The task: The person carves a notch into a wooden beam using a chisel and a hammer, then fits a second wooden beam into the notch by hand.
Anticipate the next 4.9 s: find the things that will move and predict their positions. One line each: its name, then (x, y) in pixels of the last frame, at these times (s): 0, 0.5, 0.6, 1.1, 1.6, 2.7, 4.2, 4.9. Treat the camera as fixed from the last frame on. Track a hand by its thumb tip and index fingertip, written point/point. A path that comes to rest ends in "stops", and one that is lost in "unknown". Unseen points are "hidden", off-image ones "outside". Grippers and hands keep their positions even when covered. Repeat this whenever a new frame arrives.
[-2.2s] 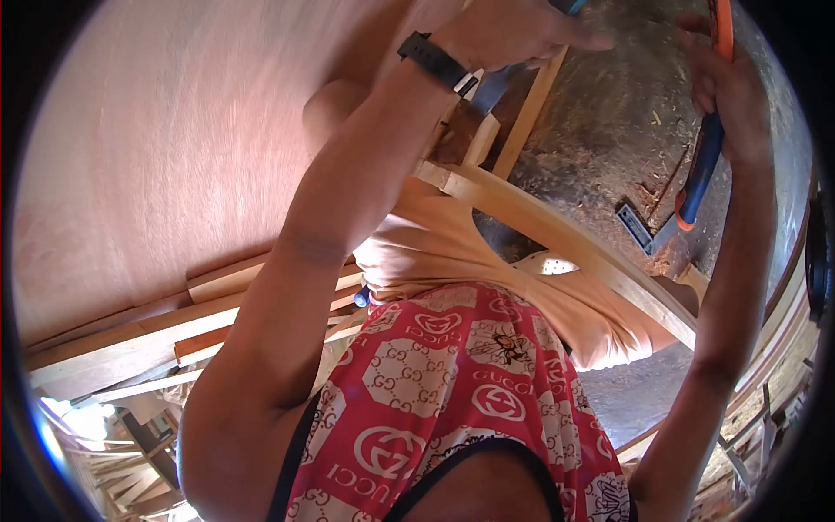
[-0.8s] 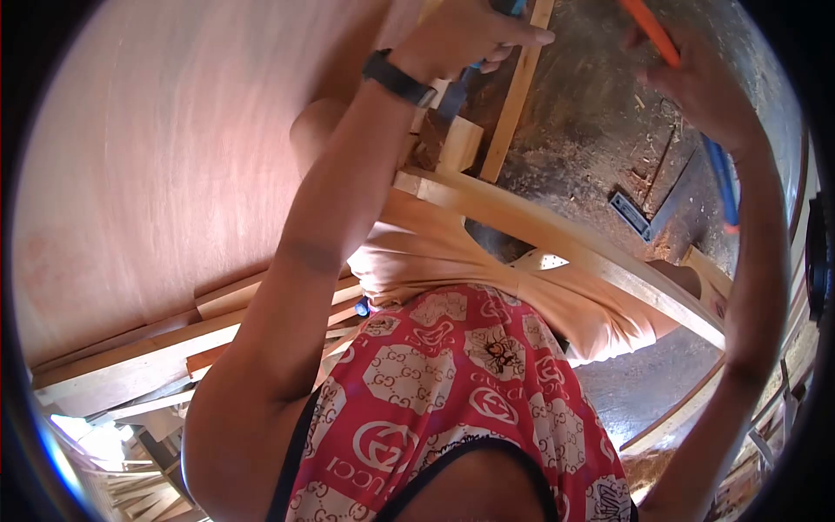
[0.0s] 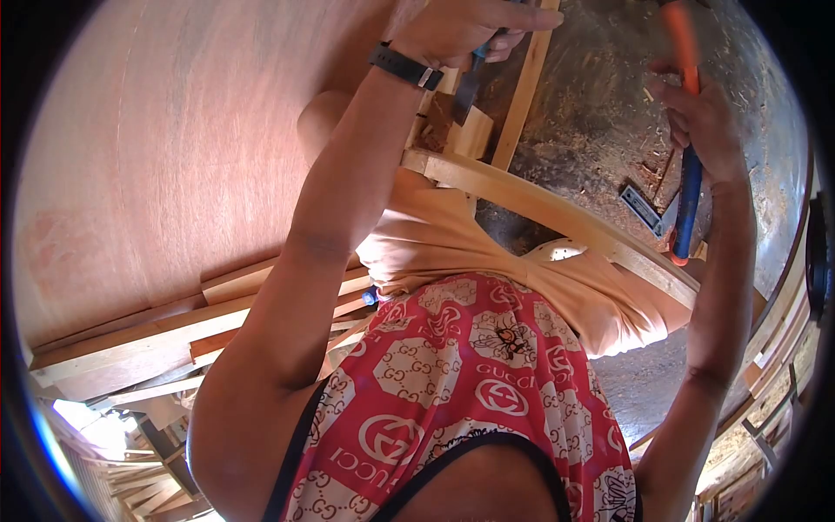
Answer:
blue and black handled chisel: (481, 50) (497, 49) (498, 50) (500, 53) (502, 59) (493, 61) (500, 73) (578, 117)
orange and blue claw hammer: (691, 111) (735, 76) (704, 76) (690, 76) (682, 83) (696, 128) (702, 111) (693, 132)
left hand: (558, 13)/(528, 8) (569, 36)/(542, 23) (572, 36)/(545, 22) (574, 43)/(553, 30) (576, 50)/(557, 35) (570, 25)/(545, 22) (565, 68)/(556, 41) (657, 151)/(635, 97)
right hand: (654, 82)/(650, 71) (700, 29)/(689, 17) (682, 34)/(674, 18) (660, 46)/(655, 35) (638, 76)/(630, 56) (662, 90)/(657, 78) (671, 89)/(666, 57) (673, 97)/(667, 91)

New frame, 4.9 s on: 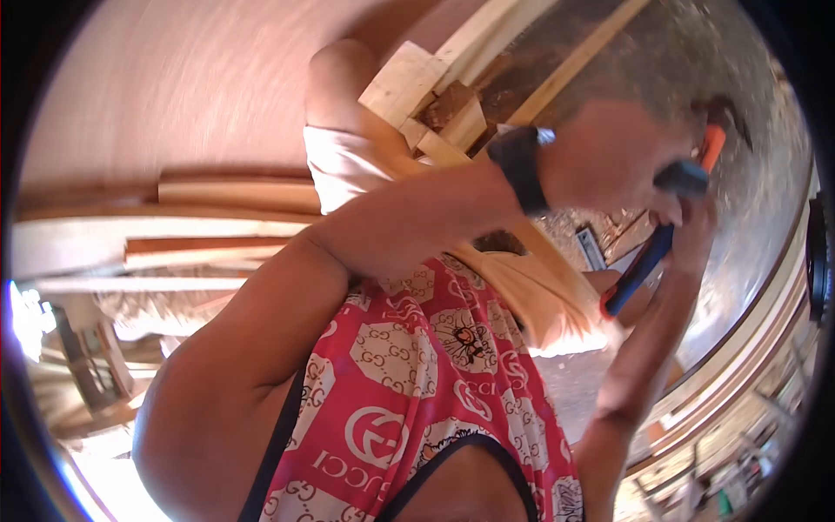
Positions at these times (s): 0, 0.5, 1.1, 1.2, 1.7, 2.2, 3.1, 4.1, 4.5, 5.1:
blue and black handled chisel: (607, 154) (544, 153) (536, 149) (535, 152) (533, 152) (533, 157) (544, 176) (530, 171) (528, 175) (542, 195)
orange and blue claw hammer: (684, 206) (672, 234) (692, 298) (680, 321) (598, 305) (635, 328) (635, 334) (597, 313) (595, 319) (644, 340)
left hand: (662, 209)/(662, 160) (592, 179)/(585, 162) (592, 189)/(588, 171) (589, 187)/(586, 170) (584, 177)/(580, 164) (579, 178)/(579, 173) (589, 196)/(588, 192) (573, 189)/(573, 175) (570, 193)/(570, 182) (587, 210)/(585, 201)
right hand: (680, 173)/(675, 166) (657, 191)/(657, 184) (676, 285)/(686, 244) (662, 306)/(674, 268) (571, 294)/(590, 272) (610, 305)/(618, 294) (614, 316)/(622, 301) (568, 305)/(579, 283) (575, 313)/(584, 301) (633, 321)/(634, 308)

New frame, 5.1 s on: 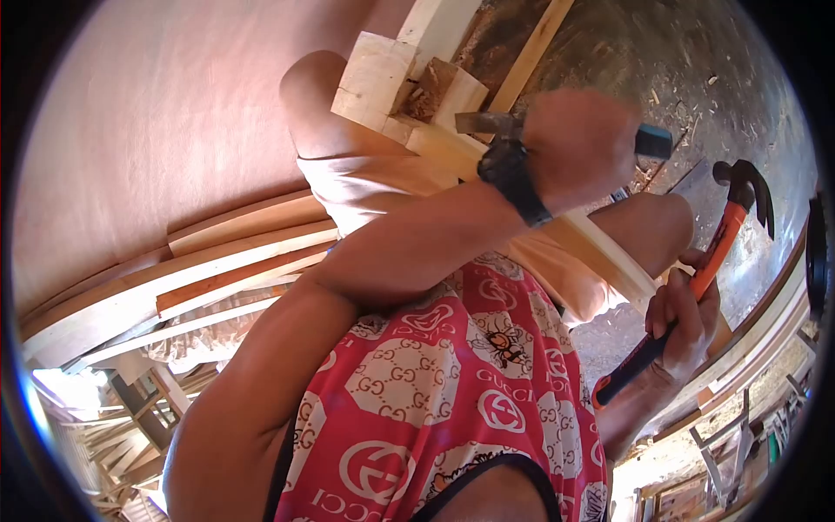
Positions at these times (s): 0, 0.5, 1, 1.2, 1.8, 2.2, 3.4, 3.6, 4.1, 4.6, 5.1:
blue and black handled chisel: (564, 132) (551, 103) (540, 84) (539, 78) (534, 77) (534, 78) (526, 60) (521, 60) (514, 58) (508, 58) (420, 21)
orange and blue claw hammer: (694, 290) (701, 279) (676, 222) (757, 230) (682, 196) (704, 201) (765, 156) (717, 136) (752, 98) (679, 107) (712, 156)
left hand: (619, 144)/(615, 133) (606, 106)/(602, 94) (601, 76)/(590, 70) (597, 72)/(588, 64) (597, 73)/(587, 59) (591, 74)/(581, 60) (579, 42)/(562, 29) (571, 35)/(558, 23) (558, 33)/(548, 22) (557, 33)/(542, 19) outside
right hand: (682, 269)/(683, 250) (679, 265)/(681, 245) (649, 220)/(654, 199) (732, 199)/(733, 173) (676, 189)/(678, 166) (671, 213)/(670, 191) (728, 117)/(726, 100) (685, 132)/(685, 114) (702, 97)/(702, 79) (672, 90)/(663, 61) (683, 137)/(680, 119)

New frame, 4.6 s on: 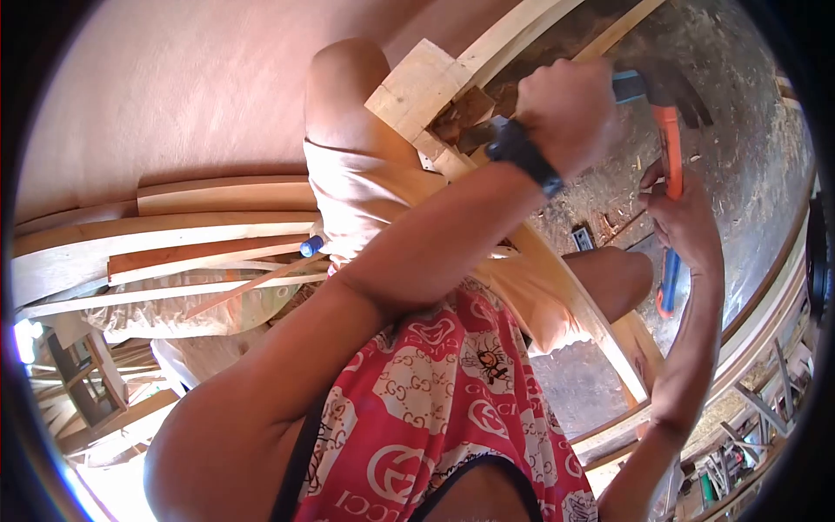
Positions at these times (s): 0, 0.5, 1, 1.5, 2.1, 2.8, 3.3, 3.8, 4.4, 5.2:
blue and black handled chisel: (551, 111) (529, 65) (529, 89) (528, 98) (524, 98) (526, 95) (545, 92) (543, 89) (563, 88) (549, 91)
orange and blue claw hammer: (675, 189) (691, 232) (688, 232) (698, 225) (698, 179) (706, 174) (716, 153) (709, 194) (711, 202) (709, 174)
left hand: (601, 105)/(592, 89) outside (633, 55)/(602, 56) (645, 77)/(607, 73) (626, 91)/(611, 78) (611, 86)/(594, 75) (617, 93)/(601, 85) (610, 91)/(591, 83) (661, 76)/(634, 66) (636, 96)/(623, 83)
right hand: (673, 175)/(673, 150) (671, 214)/(671, 198) (664, 213)/(667, 197) (672, 201)/(676, 180) (683, 159)/(691, 152) (691, 136)/(692, 115) (696, 134)/(700, 109) (672, 135)/(675, 121) (693, 178)/(708, 158) (688, 159)/(695, 141)

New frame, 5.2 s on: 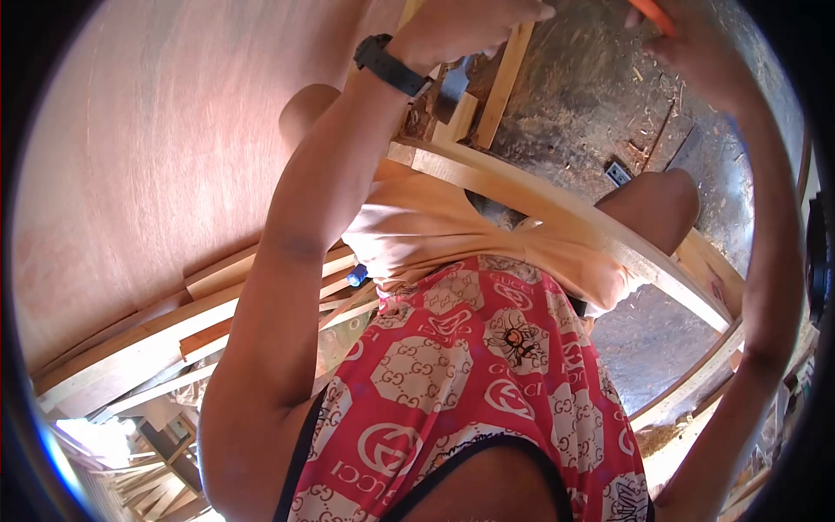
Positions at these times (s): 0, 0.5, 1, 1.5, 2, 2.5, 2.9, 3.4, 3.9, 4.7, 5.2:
orange and blue claw hammer: (681, 42) (718, 43) (671, 57) (689, 21) (715, 76) (715, 105) (734, 52) (721, 57) (724, 41) (722, 111) (714, 131)
left hand: (552, 3)/outside (542, 6)/(526, 2) (533, 7)/(517, 0) (536, 13)/(519, 4) (527, 40)/(512, 31) outside (561, 10)/(532, 2) (549, 8)/outside (540, 13)/outside (543, 24)/(513, 15) (574, 17)/(558, 13)
right hand: (650, 38)/(645, 14) (668, 3)/outside (639, 10)/outside (652, 31)/(647, 9) (670, 54)/(660, 28) (678, 89)/(673, 66) (691, 15)/outside (674, 42)/(666, 24) (678, 3)/outside (681, 91)/(676, 70) (679, 112)/(678, 93)

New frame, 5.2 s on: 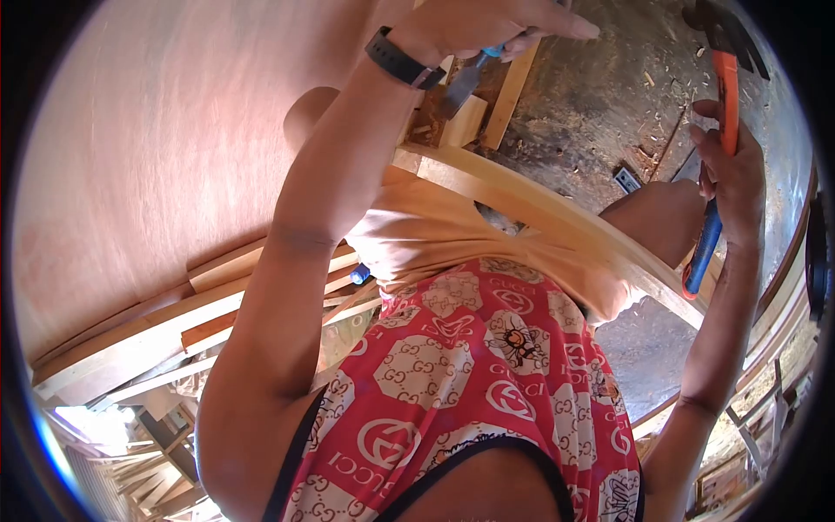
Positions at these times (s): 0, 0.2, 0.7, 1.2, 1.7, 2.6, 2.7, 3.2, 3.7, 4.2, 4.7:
blue and black handled chisel: (488, 54) (489, 51) (488, 49) (489, 44) (489, 43) (471, 69) (449, 60) (498, 38) (484, 40) (487, 43) (500, 39)
orange and blue claw hammer: (728, 150) (728, 141) (692, 107) (682, 89) (723, 59) (707, 114) (707, 123) (704, 142) (707, 130) (712, 96) (703, 99)
left hand: (591, 27)/(574, 21) (591, 29)/(574, 21) (572, 20)/(546, 10) (572, 26)/(543, 11) (562, 28)/(543, 12) (539, 71)/(532, 40) (544, 32)/(529, 8) (601, 11)/(565, 3) (586, 18)/(553, 12) (589, 36)/(562, 13) (583, 42)/(561, 14)
right hand: (694, 128)/(693, 109) (693, 120)/(692, 96) (679, 78)/(674, 53) (686, 45)/(678, 36) (687, 25)/(671, 8) (666, 94)/(664, 77) (667, 99)/(666, 87) (674, 113)/(674, 100) (674, 105)/(673, 91) (683, 66)/(678, 51) (664, 84)/(663, 68)

